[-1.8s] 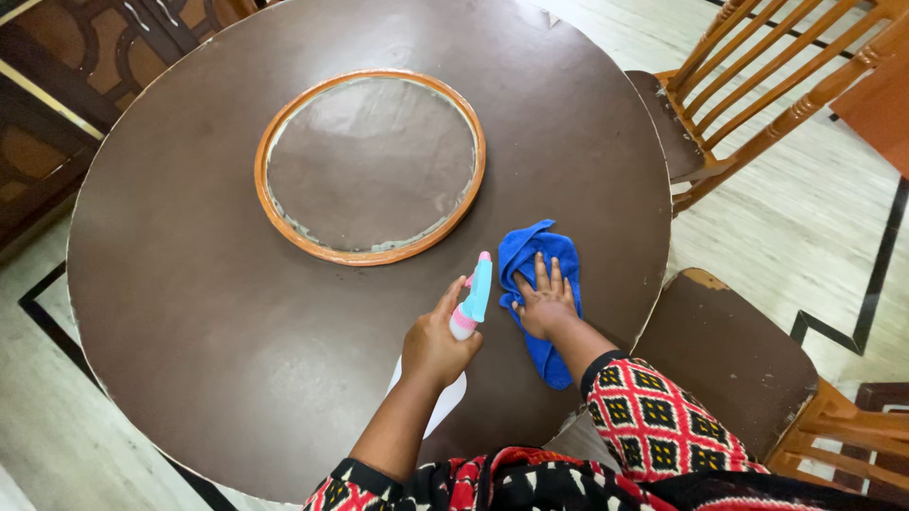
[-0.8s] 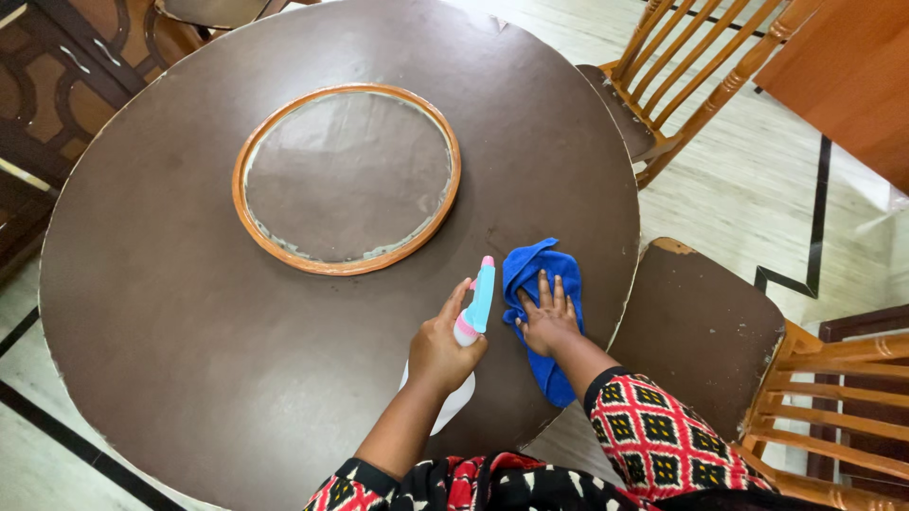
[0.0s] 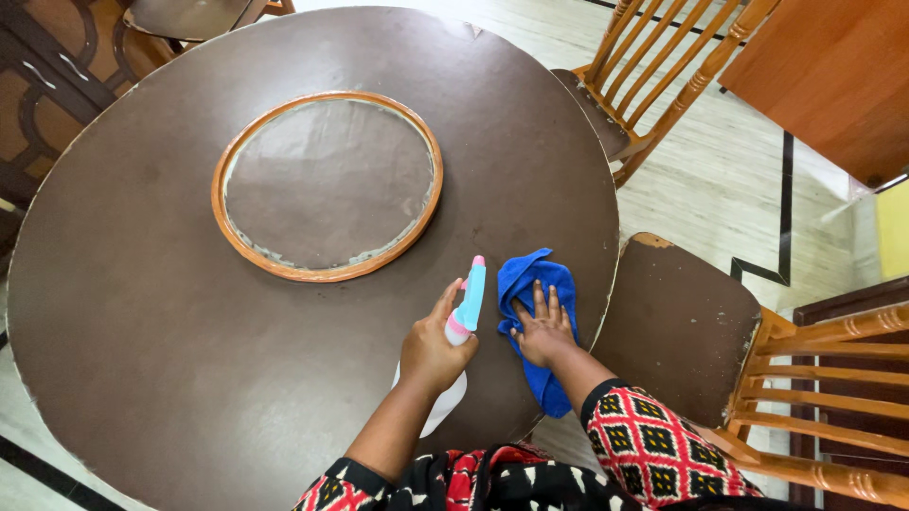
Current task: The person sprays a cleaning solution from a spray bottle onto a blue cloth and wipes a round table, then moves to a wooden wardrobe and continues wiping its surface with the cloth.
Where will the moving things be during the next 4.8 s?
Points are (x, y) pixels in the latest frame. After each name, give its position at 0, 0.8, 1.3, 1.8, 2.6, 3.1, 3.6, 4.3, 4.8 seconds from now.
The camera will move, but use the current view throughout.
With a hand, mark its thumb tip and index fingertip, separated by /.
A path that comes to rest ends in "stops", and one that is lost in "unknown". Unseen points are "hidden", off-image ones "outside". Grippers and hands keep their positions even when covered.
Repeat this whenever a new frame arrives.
white spray bottle with blue and pink nozzle: (452, 341) (460, 333) (463, 329) (460, 328) (454, 320) (446, 321) (436, 321) stops
blue cloth: (537, 307) (562, 293) (560, 288) (543, 279) (524, 268) (507, 261) (488, 257) (473, 258) (470, 260)
left hand: (472, 338)/(457, 278) (479, 330)/(460, 272) (482, 325)/(459, 270) (479, 322)/(453, 268) (473, 315)/(444, 264) (464, 313)/(433, 264) (452, 312)/(419, 266) stops
right hand: (510, 330)/(513, 297) (537, 316)/(536, 282) (538, 315)/(535, 281) (524, 308)/(517, 275) (508, 300)/(498, 267) (494, 293)/(482, 260) (475, 289)/(463, 258) (462, 293)/(447, 261) (461, 297)/(446, 266)

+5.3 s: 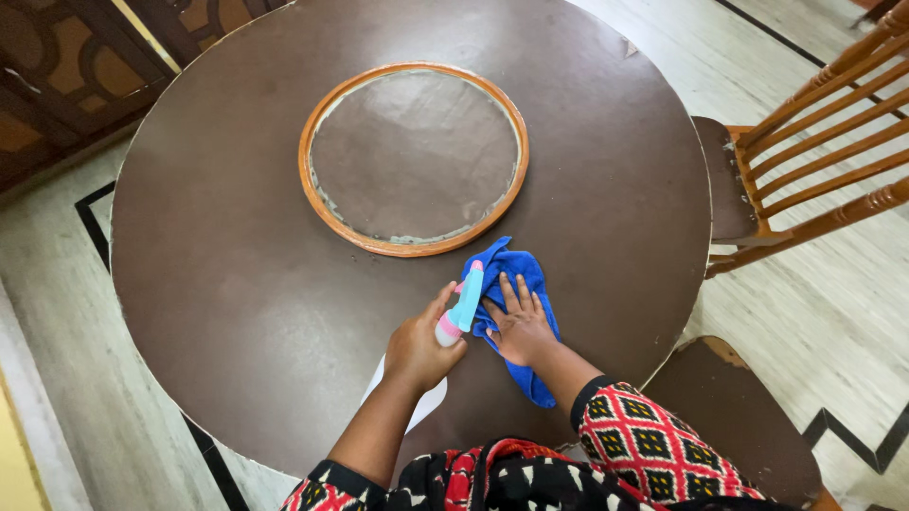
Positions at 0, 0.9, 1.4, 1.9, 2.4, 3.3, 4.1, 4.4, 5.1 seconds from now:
white spray bottle with blue and pink nozzle: (440, 342) (514, 352) (547, 364) (548, 376) (551, 394) (615, 482) outside outside outside
blue cloth: (508, 298) (585, 328) (618, 360) (626, 385) (643, 442) outside outside outside outside
left hand: (463, 345)/(451, 282) (534, 360)/(538, 293) (567, 377)/(583, 311) (564, 392)/(591, 331) (564, 413)/(604, 356) outside/(681, 456) outside outside outside
right hand: (488, 334)/(483, 297) (551, 350)/(554, 313) (579, 378)/(591, 346) (593, 403)/(610, 371) (609, 450)/(636, 420) outside outside outside outside

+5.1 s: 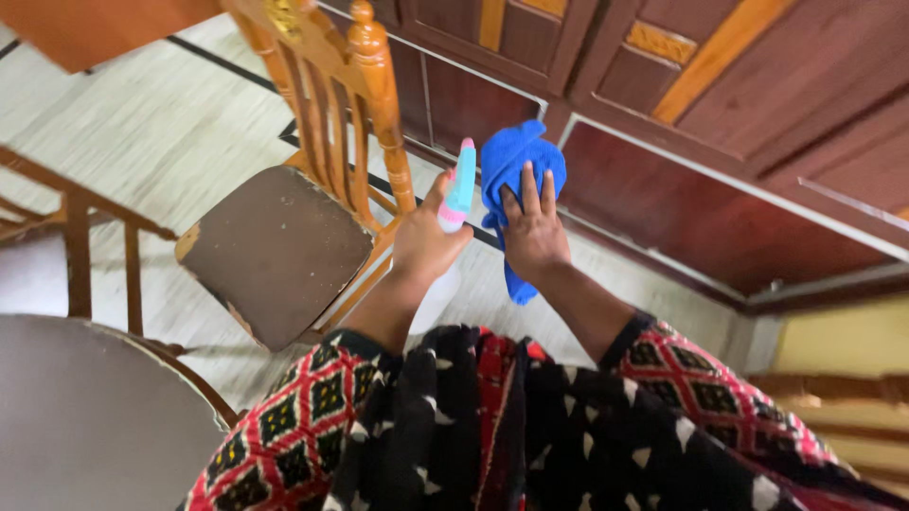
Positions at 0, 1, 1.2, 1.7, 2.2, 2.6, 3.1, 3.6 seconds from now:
white spray bottle with blue and pink nozzle: (447, 229) (514, 162) (528, 154) (572, 145) (683, 111) (777, 95) (886, 57) outside
blue cloth: (521, 182) (618, 157) (637, 157) (693, 143) (821, 107) outside outside outside
left hand: (466, 226)/(447, 166) (528, 175)/(547, 101) (545, 167)/(568, 90) (587, 158)/(615, 83) (703, 124)/(742, 43) (797, 107)/(844, 30) outside outside
right hand: (503, 228)/(504, 187) (566, 195)/(598, 157) (582, 192)/(617, 153) (628, 175)/(670, 140) (743, 144)/(791, 106) (836, 124)/(895, 83) outside outside

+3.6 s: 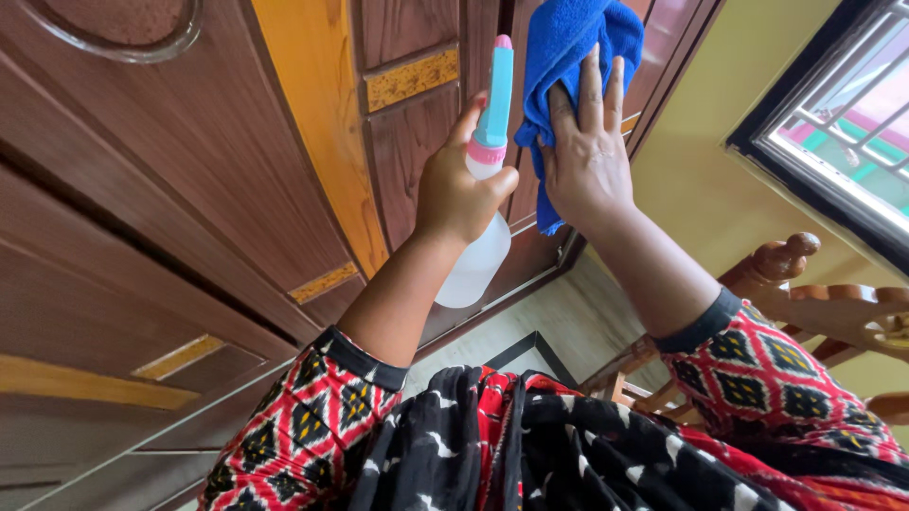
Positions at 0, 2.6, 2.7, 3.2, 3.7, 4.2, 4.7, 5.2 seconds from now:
white spray bottle with blue and pink nozzle: (481, 173) outside outside outside outside outside outside outside
blue cloth: (578, 68) outside outside outside outside outside outside outside
left hand: (508, 170)/(481, 90) outside outside outside outside outside outside outside
right hand: (544, 143)/(553, 85) outside outside outside outside outside outside outside

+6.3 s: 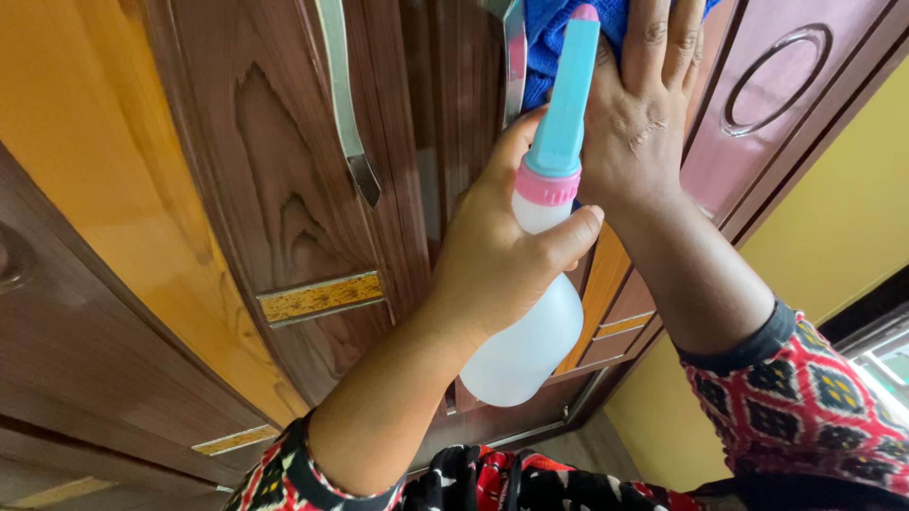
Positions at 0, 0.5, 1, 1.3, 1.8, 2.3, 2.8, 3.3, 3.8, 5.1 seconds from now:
white spray bottle with blue and pink nozzle: (540, 227) (586, 217) (593, 213) (582, 212) (567, 217) (565, 216) (575, 215) (567, 220) (572, 218) (557, 230)
blue cloth: (608, 26) (603, 55) (696, 78) (690, 86) (689, 88) (652, 88) (666, 97) (652, 95) (635, 93) hidden
left hand: (593, 214)/(565, 110) (637, 208)/(579, 97) (639, 201)/(585, 91) (626, 201)/(573, 90) (623, 196)/(564, 93) (617, 205)/(570, 105) (627, 209)/(586, 104) (620, 211)/(578, 112) (626, 211)/(580, 102) (608, 224)/(567, 122)
right hand: (549, 87)/(583, 11) (618, 92)/(639, 32) (654, 105)/(707, 38) (702, 101)/(738, 37) (637, 119)/(666, 62) (599, 132)/(627, 70) (661, 107)/(704, 56) unknown

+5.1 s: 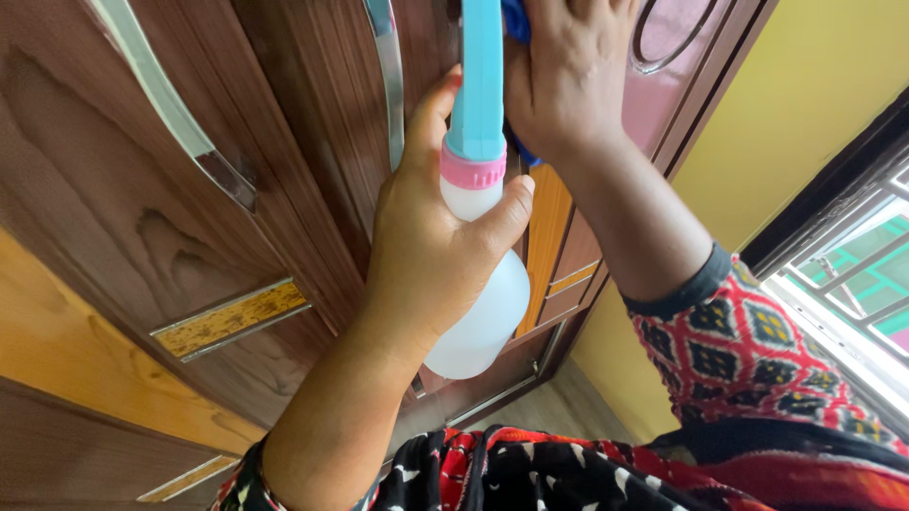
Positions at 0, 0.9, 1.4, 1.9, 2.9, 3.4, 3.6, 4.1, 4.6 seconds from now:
white spray bottle with blue and pink nozzle: (472, 202) (473, 210) (468, 222) (472, 225) (477, 224) (481, 225) (486, 223) (493, 220) (506, 217)
blue cloth: hidden (559, 30) (519, 21) (503, 15) (584, 29) (539, 17) (541, 12) (547, 0) (592, 10)
left hand: (524, 188)/(461, 78) (526, 200)/(463, 82) (518, 208)/(451, 96) (526, 207)/(456, 95) (529, 211)/(461, 95) (530, 212)/(463, 102) (533, 212)/(469, 102) (540, 209)/(477, 102) (554, 207)/(493, 97)

